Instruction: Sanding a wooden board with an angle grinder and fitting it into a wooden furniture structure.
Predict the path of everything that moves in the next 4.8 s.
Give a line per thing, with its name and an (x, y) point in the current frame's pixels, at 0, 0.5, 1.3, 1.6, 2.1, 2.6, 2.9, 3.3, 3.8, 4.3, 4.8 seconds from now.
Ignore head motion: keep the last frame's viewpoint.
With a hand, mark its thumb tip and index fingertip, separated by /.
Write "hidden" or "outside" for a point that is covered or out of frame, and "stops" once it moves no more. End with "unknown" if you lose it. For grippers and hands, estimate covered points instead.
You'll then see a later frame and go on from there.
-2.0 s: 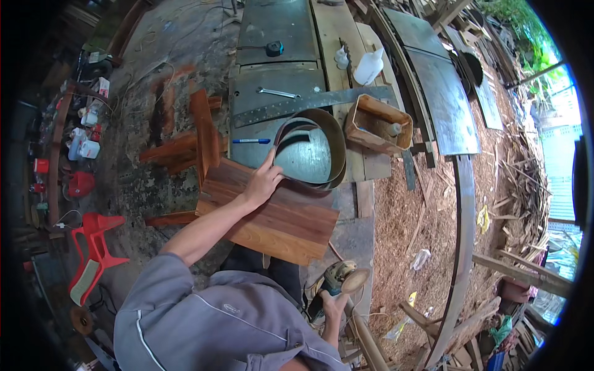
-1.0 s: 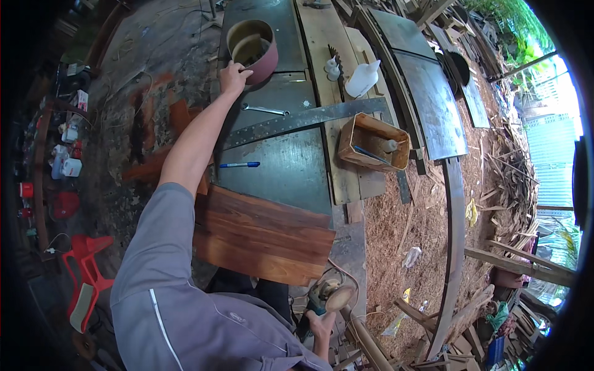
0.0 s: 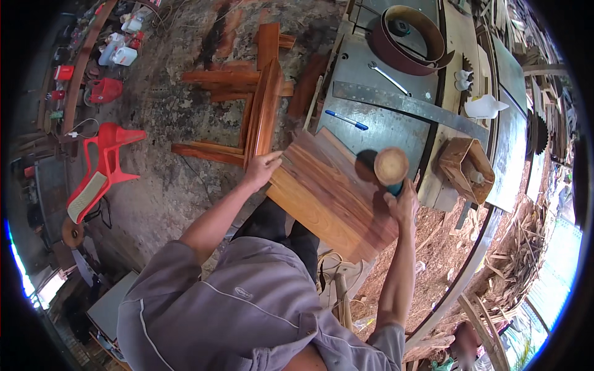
teal angle grinder: (396, 185) (395, 160) (395, 165) stops
reddish-brown wooden board: (332, 195) (336, 193) (353, 206) (363, 213) (363, 213) (363, 213) (363, 213) (363, 213) (342, 196) (334, 193) (337, 192)
small white glue bottle: (477, 178) (477, 178) (471, 170) (471, 170) (472, 171) (473, 173) (490, 195) (466, 237) (370, 227) (340, 198) (339, 196)
left hand: (281, 160)/(281, 153) (282, 159)/(282, 152) (343, 161)/(348, 146) (476, 175)/(484, 166) (455, 162)/(453, 161) (460, 170)/(457, 169) (455, 172)/(453, 169) (481, 176)/(481, 173) (309, 172)/(311, 166) (286, 162)/(285, 146) (287, 166)/(294, 149)
right hand: (387, 196)/(401, 180) (384, 170)/(402, 154) (470, 166)/(477, 167) (469, 166)/(477, 168) (471, 163)/(474, 163) (471, 171)/(475, 171) (490, 195)/(490, 199) (462, 242)/(464, 241) (367, 230)/(375, 229) (336, 200)/(348, 198) (291, 194)/(295, 178)

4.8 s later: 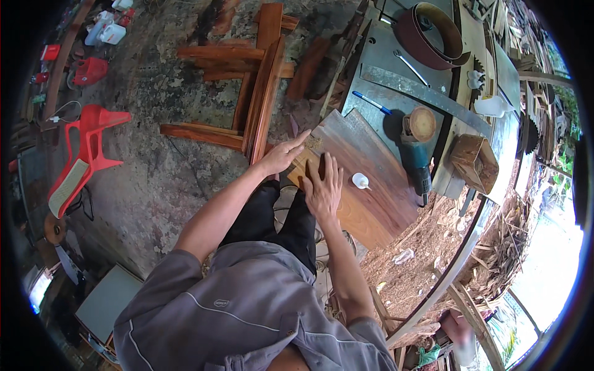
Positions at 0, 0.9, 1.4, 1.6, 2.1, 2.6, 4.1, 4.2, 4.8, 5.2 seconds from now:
small white glue bottle: (360, 181) (360, 181) (360, 181) (360, 181) (360, 181) (360, 181) (360, 181) (360, 181) (360, 182) (331, 180)
left hand: (303, 148)/(309, 130) (304, 145)/(309, 131) (304, 145)/(310, 134) (303, 144)/(308, 132) (304, 144)/(309, 133) (302, 140)/(310, 132) (297, 136)/(310, 131) stops
right hand: (307, 178)/(312, 161) (311, 153)/(320, 133) (316, 146)/(321, 126) (316, 139)/(339, 121) (313, 136)/(344, 120) (311, 151)/(317, 132) (314, 159)/(334, 141) (315, 160)/(336, 143) (351, 183)/(374, 183) (323, 182)/(334, 186)

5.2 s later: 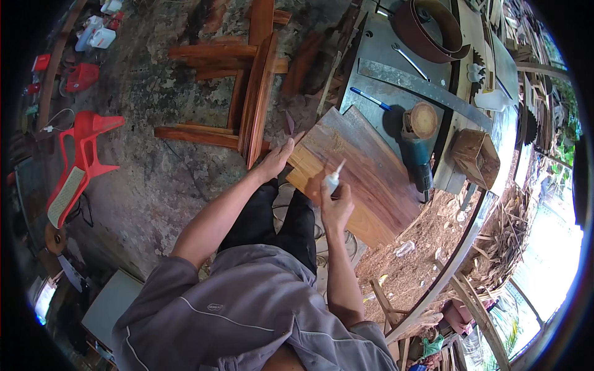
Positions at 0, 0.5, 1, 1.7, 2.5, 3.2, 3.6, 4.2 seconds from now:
small white glue bottle: (332, 181) (320, 171) (322, 168) (319, 165) (316, 162) stops
left hand: (294, 139)/(305, 135) (274, 165)/(277, 170) (262, 193)/(259, 200) stops
right hand: (325, 182)/(335, 185) (315, 170)/(323, 175) (319, 167)/(327, 171) (316, 165)/(324, 170) (314, 161)/(322, 168) (311, 160)/(322, 163) stops

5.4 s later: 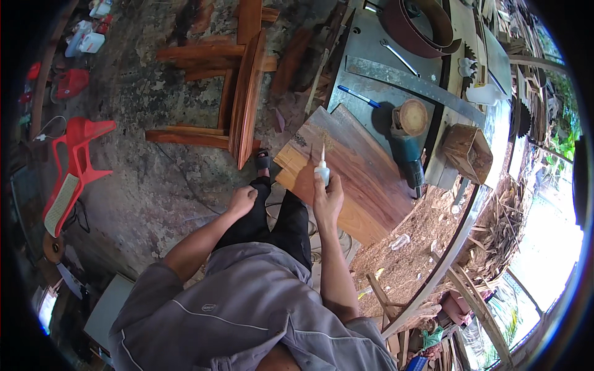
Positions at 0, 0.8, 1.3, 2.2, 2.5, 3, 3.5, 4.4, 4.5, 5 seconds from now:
teal angle grinder: (408, 146) (408, 146) (408, 146) (405, 139) (414, 181) (420, 265) (394, 270) (376, 266) (371, 266) (361, 259)
reddish-brown wooden board: (343, 173) (343, 173) (343, 173) (330, 171) (330, 170) (334, 157) (340, 167) (340, 167) (340, 167) (330, 156)
small white glue bottle: (322, 173) (368, 194) (431, 191) (447, 172) stops
left hand: (256, 192)/(255, 193) (300, 164)/(283, 139) (312, 211)/(314, 204) (285, 171)/(283, 164) (283, 159)/(283, 153) (282, 129)/(282, 126) (341, 271)/(351, 246) (325, 284)/(347, 245) (324, 285)/(344, 244) (275, 133)/(270, 128)
right hand: (319, 174)/(322, 178) (361, 193)/(365, 192) (420, 185)/(427, 188) (389, 145)/(411, 139) (393, 180)/(415, 171) (411, 251)/(428, 244) (398, 263)/(390, 242) (377, 250)/(376, 242) (373, 249)/(373, 241) (353, 246)/(356, 239)

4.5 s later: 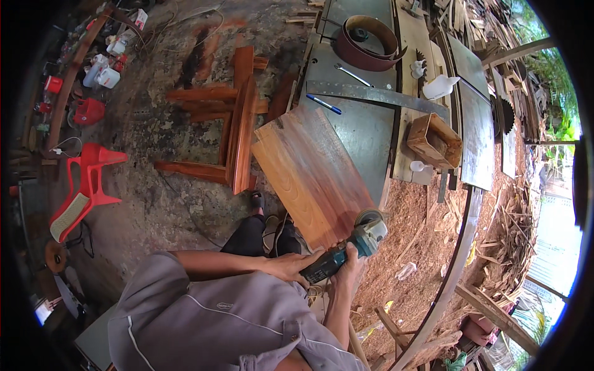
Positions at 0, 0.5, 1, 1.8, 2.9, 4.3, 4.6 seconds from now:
teal angle grinder: (343, 252) (329, 243) (293, 185) (291, 166) (301, 162) (302, 175) (291, 178)
reddish-brown wooden board: (313, 175) (308, 172) (329, 185) stops
left hand: (306, 288)/(324, 246) (260, 152)/(257, 151) (279, 177)/(281, 175) (278, 180)/(283, 180) stops
right hand: (350, 245)/(351, 240) (329, 243)/(333, 237) (304, 181)/(302, 185) (296, 159)/(301, 169) (301, 155)/(309, 167) (307, 164)/(307, 172) (295, 171)/(297, 179)

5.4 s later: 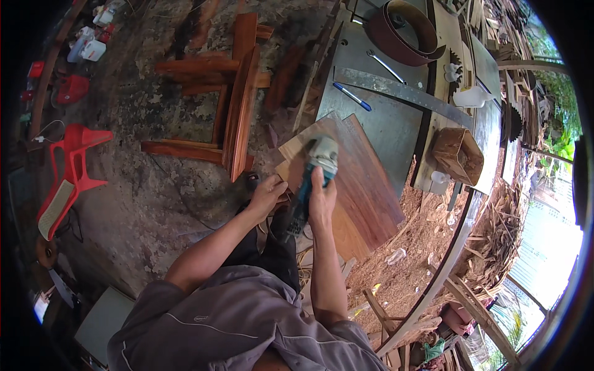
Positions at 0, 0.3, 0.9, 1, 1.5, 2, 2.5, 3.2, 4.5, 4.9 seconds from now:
teal angle grinder: (313, 183) (319, 189) (360, 227) (365, 239) (367, 274) (361, 263) (344, 252) stops
small white glue bottle: (439, 177) (439, 177) (439, 177) (439, 177) (430, 171) (324, 179) (297, 162) (297, 160) stops
left hand: (283, 183)/(287, 180) (282, 183)/(285, 183) (320, 180)/(320, 167) (346, 188)/(347, 172) (425, 178)/(429, 163) (330, 182)/(322, 176) (304, 162)/(296, 174) (303, 161)/(296, 174) (303, 158)/(296, 171) (301, 156)/(295, 168)
right hand: (317, 169)/(313, 175) (330, 171)/(320, 176) (378, 223)/(367, 219) (380, 238)/(368, 233) (379, 279)/(367, 268) (381, 270)/(367, 255) (366, 257)/(348, 243) stops

